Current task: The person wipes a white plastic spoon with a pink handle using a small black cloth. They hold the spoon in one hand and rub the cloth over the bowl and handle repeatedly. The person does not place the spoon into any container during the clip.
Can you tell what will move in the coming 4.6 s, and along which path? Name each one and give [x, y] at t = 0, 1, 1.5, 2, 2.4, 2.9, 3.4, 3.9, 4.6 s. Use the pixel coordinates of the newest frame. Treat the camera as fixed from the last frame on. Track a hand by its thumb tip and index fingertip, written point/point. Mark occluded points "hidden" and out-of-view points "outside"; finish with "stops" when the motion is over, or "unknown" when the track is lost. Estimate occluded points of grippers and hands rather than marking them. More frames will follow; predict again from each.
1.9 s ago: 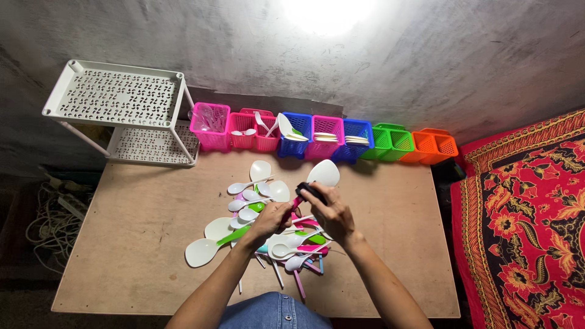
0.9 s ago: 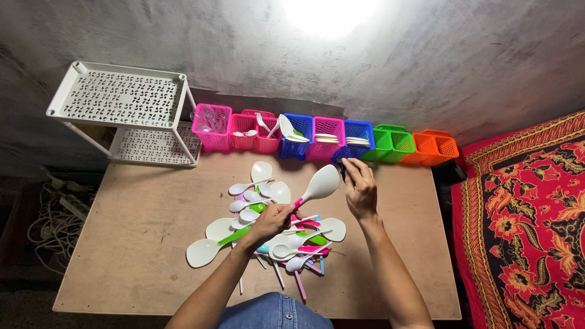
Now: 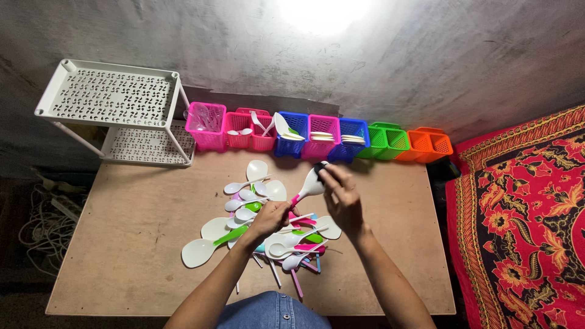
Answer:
white spoon with pink handle: [308, 187] [310, 189] [323, 177] [315, 190] [318, 174] [315, 173] [308, 182] [310, 186] [311, 187]
small black cloth: [322, 170] [319, 178] [313, 187] [355, 161] [315, 185] [313, 184] [349, 164] [334, 169] [341, 171]
right hand: [327, 189]/[322, 173] [326, 192]/[315, 177] [321, 200]/[308, 189] [354, 168]/[352, 152] [323, 197]/[312, 185] [317, 200]/[315, 186] [346, 173]/[348, 156] [338, 175]/[332, 162] [340, 173]/[336, 161]

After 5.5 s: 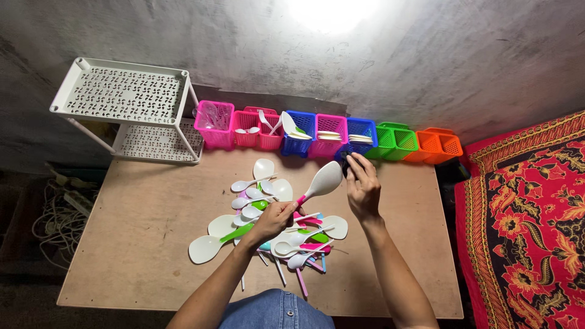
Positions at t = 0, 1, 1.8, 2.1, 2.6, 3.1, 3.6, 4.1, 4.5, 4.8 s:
white spoon with pink handle: [317, 186] [322, 179] [313, 190] [313, 187] [313, 188] [317, 178] [310, 183] [312, 184] [314, 173] [309, 181]
small black cloth: [348, 164] [307, 189] [318, 180] [347, 163] [333, 173] [304, 193] [338, 168] [354, 168] [310, 185] [349, 165]
left hand: [296, 203]/[303, 216] [296, 201]/[296, 217] [295, 205]/[301, 216] [294, 202]/[301, 215] [294, 205]/[302, 217] [292, 197]/[291, 215] [291, 199]/[299, 213] stops
right hand: [349, 169]/[349, 155] [316, 204]/[303, 191] [322, 193]/[312, 180] [350, 167]/[346, 153] [337, 181]/[333, 166] [312, 205]/[302, 194] [341, 176]/[340, 163] [354, 173]/[351, 158] [320, 198]/[305, 186] [348, 175]/[345, 157]

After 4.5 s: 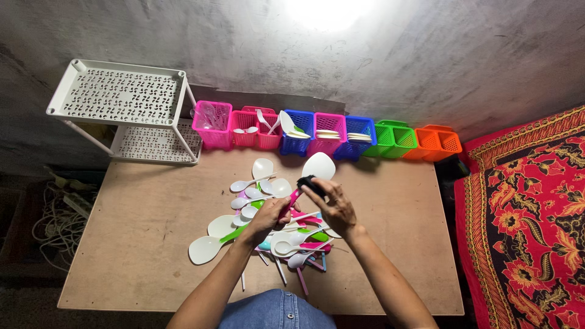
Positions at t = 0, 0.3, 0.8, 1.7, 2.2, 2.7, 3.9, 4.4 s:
white spoon with pink handle: [314, 173] [308, 180] [308, 181] [311, 182] [312, 183] [319, 174] [310, 184] [314, 187]
small black cloth: [309, 185] [347, 164] [328, 176] [356, 164] [338, 169] [305, 181] [343, 160] [350, 164]
right hand: [319, 197]/[305, 186] [347, 174]/[344, 156] [336, 187]/[327, 174] [353, 173]/[352, 155] [340, 180]/[334, 164] [311, 194]/[305, 184] [335, 173]/[340, 159] [346, 171]/[345, 157]

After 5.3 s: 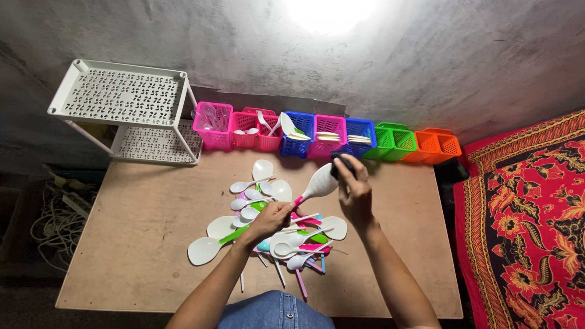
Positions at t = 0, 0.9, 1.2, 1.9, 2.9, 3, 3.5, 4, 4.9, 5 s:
white spoon with pink handle: [314, 188] [309, 159] [308, 152] [334, 94] [304, 133] stops
white spoon with pink handle: [282, 191] [282, 191] [282, 191] [282, 191] [299, 178] [302, 178] [307, 173] [299, 182] [309, 198] [314, 200]
small black cloth: [339, 167] [332, 160] [339, 175] [339, 175] [339, 175] [339, 175] [334, 178] [330, 180] [328, 164] [344, 162]
left hand: [293, 203]/[300, 217] [288, 177]/[298, 190] [293, 173]/[300, 179] [298, 179]/[287, 152] [290, 198]/[284, 179] [290, 199]/[284, 181] [301, 205]/[293, 186] [286, 209]/[284, 200] [294, 217]/[292, 207] [296, 220]/[295, 210]
right hand: [340, 177]/[335, 163] [331, 163]/[333, 150] [338, 142]/[337, 136] [350, 102]/[352, 93] [299, 184]/[306, 172] [303, 177]/[307, 171] [317, 172]/[317, 167] [330, 184]/[334, 174] [327, 189]/[328, 180] [342, 180]/[344, 171]

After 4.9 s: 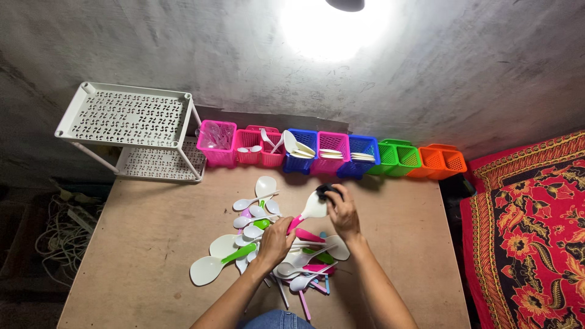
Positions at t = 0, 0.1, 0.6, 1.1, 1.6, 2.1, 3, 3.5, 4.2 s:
white spoon with pink handle: [310, 210] [314, 212] [317, 197] [310, 200] [315, 201] [310, 202] [316, 204] [320, 193] [320, 197]
small black cloth: [324, 192] [341, 188] [307, 205] [323, 187] [348, 177] [317, 200] [344, 185] [310, 213] [303, 220]
right hand: [328, 201]/[328, 192] [342, 191]/[344, 183] [315, 218]/[306, 204] [327, 202]/[330, 188] [348, 182]/[349, 169] [322, 209]/[311, 194] [346, 185]/[340, 172] [315, 210]/[305, 200] [312, 218]/[304, 204]

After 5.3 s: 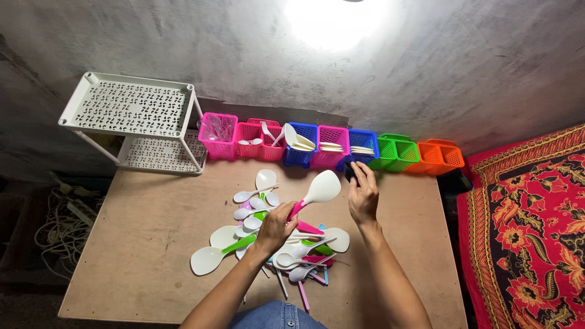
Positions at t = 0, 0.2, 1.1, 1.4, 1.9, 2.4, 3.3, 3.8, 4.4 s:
small black cloth: [351, 171] [319, 186] [317, 190] [353, 172] [334, 179] [304, 201] [334, 181] [302, 201] [314, 188]
right hand: [352, 179]/[352, 164] [325, 198]/[323, 184] [322, 201]/[316, 186] [351, 177]/[354, 164] [335, 187]/[329, 172] [312, 216]/[301, 200] [334, 189]/[328, 175] [310, 212]/[303, 197] [319, 200]/[316, 186]

